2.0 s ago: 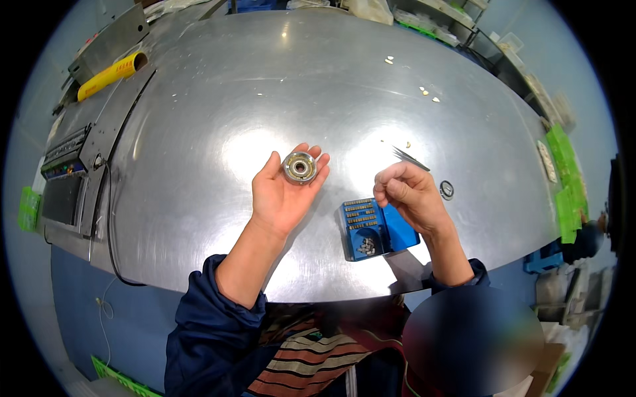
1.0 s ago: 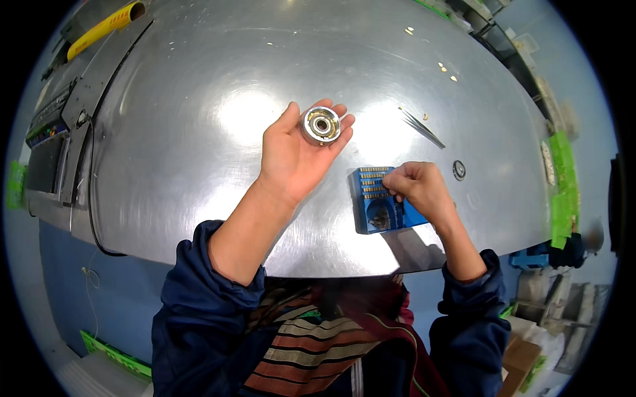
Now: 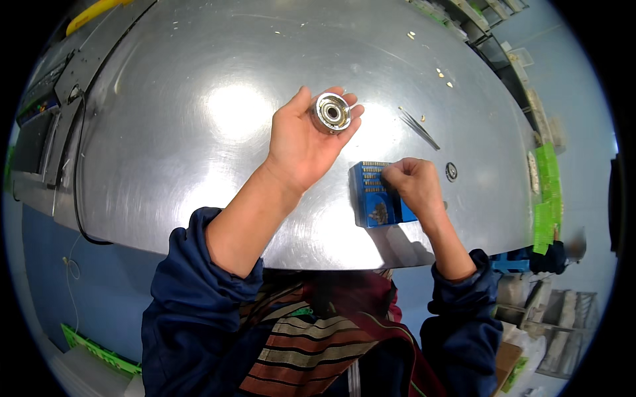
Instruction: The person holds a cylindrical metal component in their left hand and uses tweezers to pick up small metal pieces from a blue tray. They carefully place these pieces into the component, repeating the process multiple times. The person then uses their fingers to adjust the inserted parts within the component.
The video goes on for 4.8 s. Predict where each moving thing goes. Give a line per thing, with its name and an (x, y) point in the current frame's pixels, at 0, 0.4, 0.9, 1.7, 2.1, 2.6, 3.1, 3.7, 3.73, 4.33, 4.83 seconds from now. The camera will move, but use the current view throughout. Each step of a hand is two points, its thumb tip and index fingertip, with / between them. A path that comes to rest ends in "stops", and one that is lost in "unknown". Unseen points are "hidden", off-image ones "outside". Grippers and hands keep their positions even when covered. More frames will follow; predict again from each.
round metal cylindrical component: (331, 113) (334, 113) (330, 111) (330, 162) (345, 191) (338, 183) (333, 182) (338, 187) (339, 188) (360, 189) (373, 187)
small brass type piece: hidden hidden (400, 169) (400, 169) (400, 169) (400, 169) hidden hidden hidden hidden (399, 236)
left hand: (304, 91)/(340, 91) (307, 90)/(344, 93) (302, 91)/(338, 91) (307, 137)/(349, 134) (324, 167)/(362, 162) (312, 161)/(351, 154) (305, 160)/(347, 153) (308, 163)/(353, 160) (309, 164)/(355, 160) (334, 166)/(373, 160) (344, 162)/(388, 159)
right hand: (388, 169)/(389, 177) (389, 171)/(390, 178) (430, 169)/(431, 177) (455, 197)/(451, 198) (440, 157)/(437, 154) (427, 141)/(426, 133) (398, 168)/(397, 163) (424, 211)/(435, 186) (423, 214)/(436, 190) (404, 236)/(407, 232) (400, 235)/(406, 232)

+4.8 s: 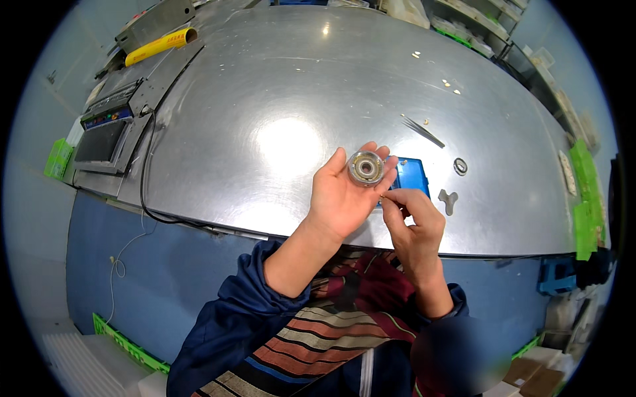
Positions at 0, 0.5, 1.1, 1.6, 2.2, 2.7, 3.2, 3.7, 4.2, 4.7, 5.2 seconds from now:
round metal cylindrical component: (366, 169) (366, 165) (364, 165) (362, 164) (368, 168) (368, 170) (372, 172) (373, 180) (377, 186) (376, 184) (383, 174)
small brass type piece: (382, 198) (373, 186) (368, 181) (365, 180) (371, 185) hidden hidden hidden hidden hidden hidden
left hand: (340, 150)/(374, 145) (339, 150)/(375, 145) (336, 150)/(370, 143) (334, 149)/(369, 143) (340, 152)/(376, 146) (342, 153)/(376, 148) (345, 155)/(381, 151) (351, 153)/(390, 160) (350, 151)/(394, 162) (350, 148)/(393, 164) (348, 149)/(392, 154)
right hand: (387, 201)/(390, 196) (376, 190)/(379, 191) (372, 186)/(375, 188) (381, 194)/(391, 188) (378, 190)/(391, 186) (393, 196)/(404, 193) (375, 191)/(390, 183) (390, 203)/(406, 152) (370, 204)/(391, 152) (385, 208)/(399, 153) (375, 191)/(401, 141)

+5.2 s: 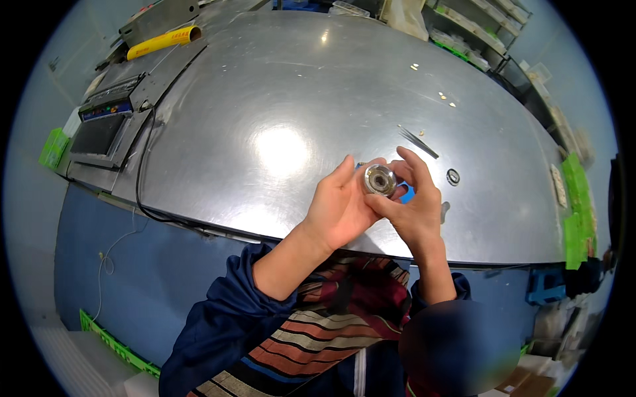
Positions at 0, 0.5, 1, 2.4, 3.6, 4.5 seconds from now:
round metal cylindrical component: (380, 181) (366, 168) (360, 169) (361, 167) (362, 171) (352, 159)
metal tweezers: (419, 143) (419, 143) (424, 134) (362, 170) (360, 168) (365, 182)
left hand: (347, 156)/(390, 162) (339, 147)/(374, 151) (342, 150)/(368, 152) (344, 150)/(368, 150) (346, 154)/(370, 154) (320, 145)/(354, 142)
right hand: (372, 197)/(398, 151) (425, 141)/(432, 132) (431, 142)/(432, 143) (388, 172)/(395, 168) (386, 175)/(395, 171) (368, 205)/(378, 212)

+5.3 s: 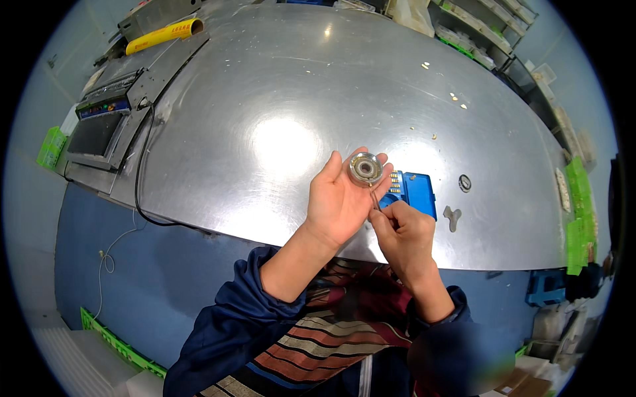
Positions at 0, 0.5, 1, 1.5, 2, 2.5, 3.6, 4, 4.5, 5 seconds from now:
round metal cylindrical component: (365, 170) (363, 170) (362, 170) (365, 170) (358, 167) (358, 167) (356, 127) (350, 126) stops
metal tweezers: (378, 205) (376, 204) (394, 202) (398, 197) (430, 208) (438, 211) (444, 194) (443, 188) (440, 183) (416, 195)
small brass type piece: (371, 186) (369, 187) hidden hidden hidden (413, 215) hidden hidden hidden hidden
left hand: (333, 153)/(369, 149) (333, 154)/(368, 150) (333, 155)/(367, 152) (335, 156)/(371, 151) (330, 153)/(363, 149) (330, 152)/(362, 149) (328, 111)/(363, 112) (324, 112)/(357, 110) stops
right hand: (378, 210)/(388, 225) (379, 212)/(387, 225) (392, 211)/(397, 217) (379, 195)/(386, 189) (406, 198)/(402, 196) (419, 213)/(414, 210) (428, 186)/(421, 180) (424, 182)/(421, 194) (418, 183)/(419, 193) (398, 191)/(401, 200)

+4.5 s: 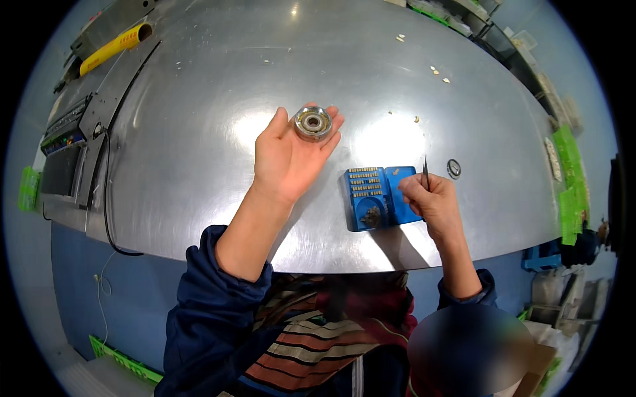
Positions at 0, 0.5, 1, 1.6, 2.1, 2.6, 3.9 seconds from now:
round metal cylindrical component: (312, 123) (314, 124) (316, 122) (315, 122) (310, 123) (305, 122) (316, 146)
metal tweezers: (426, 180) (398, 194) (393, 191) (428, 192) (453, 193) hidden (455, 195)
left hand: (281, 112)/(318, 105) (283, 111)/(320, 105) (285, 110)/(323, 103) (284, 109)/(319, 103) (280, 113)/(316, 105) (274, 113)/(310, 105) (283, 133)/(321, 125)
right hand: (402, 180)/(403, 191) (379, 190)/(384, 198) (379, 187)/(384, 196) (379, 188)/(387, 194) (456, 194)/(451, 195) (425, 178)/(425, 171) (406, 205)/(401, 189)

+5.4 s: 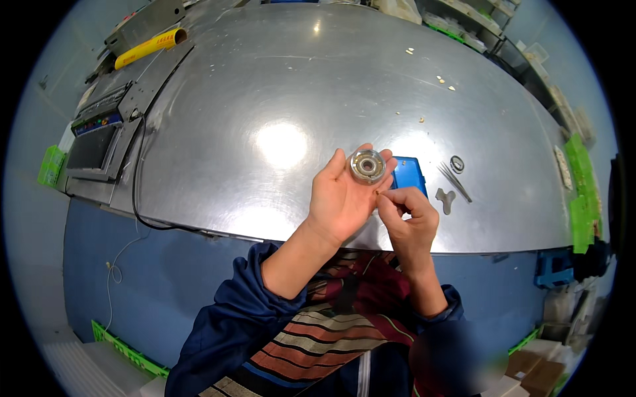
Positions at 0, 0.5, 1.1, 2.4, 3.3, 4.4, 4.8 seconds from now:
round metal cylindrical component: (367, 167) (369, 168) (367, 169) (376, 177) (383, 191) (390, 174) (379, 165)
left hand: (337, 152)/(373, 148) (340, 154)/(374, 150) (339, 154)/(372, 151) (349, 154)/(384, 158) (359, 148)/(403, 168) (349, 142)/(402, 153) (345, 139)/(385, 147)
right hand: (381, 200)/(384, 198) (379, 194)/(383, 194) (382, 193)/(392, 191) (372, 192)/(398, 163) (379, 210)/(401, 153) (383, 189)/(410, 137) (431, 160)/(442, 138)

